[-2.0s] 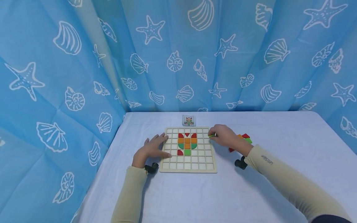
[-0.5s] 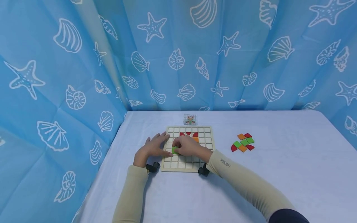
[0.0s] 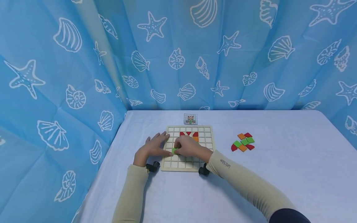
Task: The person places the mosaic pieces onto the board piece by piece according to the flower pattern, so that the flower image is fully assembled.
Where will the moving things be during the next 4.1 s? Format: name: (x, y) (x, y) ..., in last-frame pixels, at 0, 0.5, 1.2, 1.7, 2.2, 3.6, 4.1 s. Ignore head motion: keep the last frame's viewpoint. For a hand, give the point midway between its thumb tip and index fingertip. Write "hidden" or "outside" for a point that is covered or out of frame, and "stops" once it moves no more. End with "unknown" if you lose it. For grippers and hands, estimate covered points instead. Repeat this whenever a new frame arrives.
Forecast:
right hand: (177, 150) (177, 150) (177, 150) (181, 147) (200, 142) (246, 141) (249, 146)

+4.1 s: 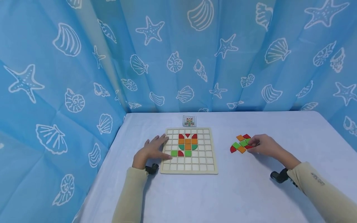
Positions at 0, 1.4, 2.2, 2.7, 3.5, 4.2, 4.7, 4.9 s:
red quarter-circle mosaic tile: (249, 147) (245, 137) (222, 137) (201, 146) (195, 154) stops
right hand: (248, 147) (242, 138) (221, 135) (202, 142) (197, 149) (197, 152) stops

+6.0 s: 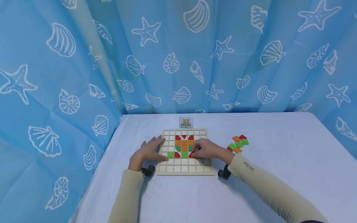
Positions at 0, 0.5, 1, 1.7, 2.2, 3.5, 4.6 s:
green square mosaic tile: (233, 146) (233, 146) (233, 146) (232, 145) (230, 143) (204, 147) (198, 154)
right hand: (195, 152) (214, 138) (226, 135) (230, 145) (228, 142) (204, 144) (200, 152)

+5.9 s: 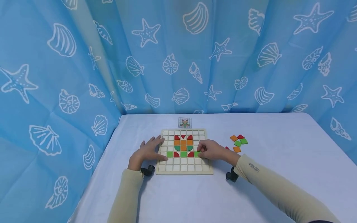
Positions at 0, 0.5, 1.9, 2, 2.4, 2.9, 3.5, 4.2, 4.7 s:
green square mosaic tile: (244, 141) (244, 141) (243, 141) (243, 140) (244, 141) (245, 142) (241, 135) (233, 133) (208, 143)
right hand: (200, 152) (205, 145) (241, 140) (241, 140) (241, 140) (242, 141) (236, 137) (228, 135) (206, 143)

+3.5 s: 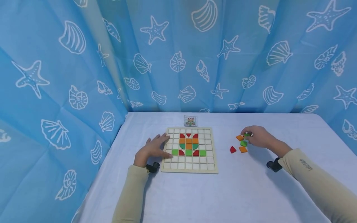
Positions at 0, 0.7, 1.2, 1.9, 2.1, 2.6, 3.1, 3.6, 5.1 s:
green square mosaic tile: (248, 135) (240, 133) (214, 142) (190, 156) (190, 157) stops
right hand: (242, 137) (235, 135) (212, 142) (192, 152) (191, 154) (190, 156) (190, 157) (190, 156) (237, 136)

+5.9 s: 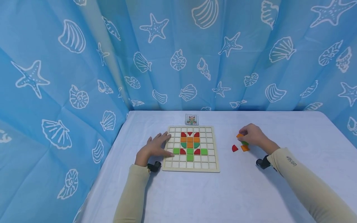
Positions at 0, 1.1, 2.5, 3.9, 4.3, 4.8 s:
orange square mosaic tile: (240, 136) (231, 129) (184, 155) (183, 157) stops
right hand: (239, 136) (230, 128) (185, 152) (185, 156) (190, 151) (218, 141)

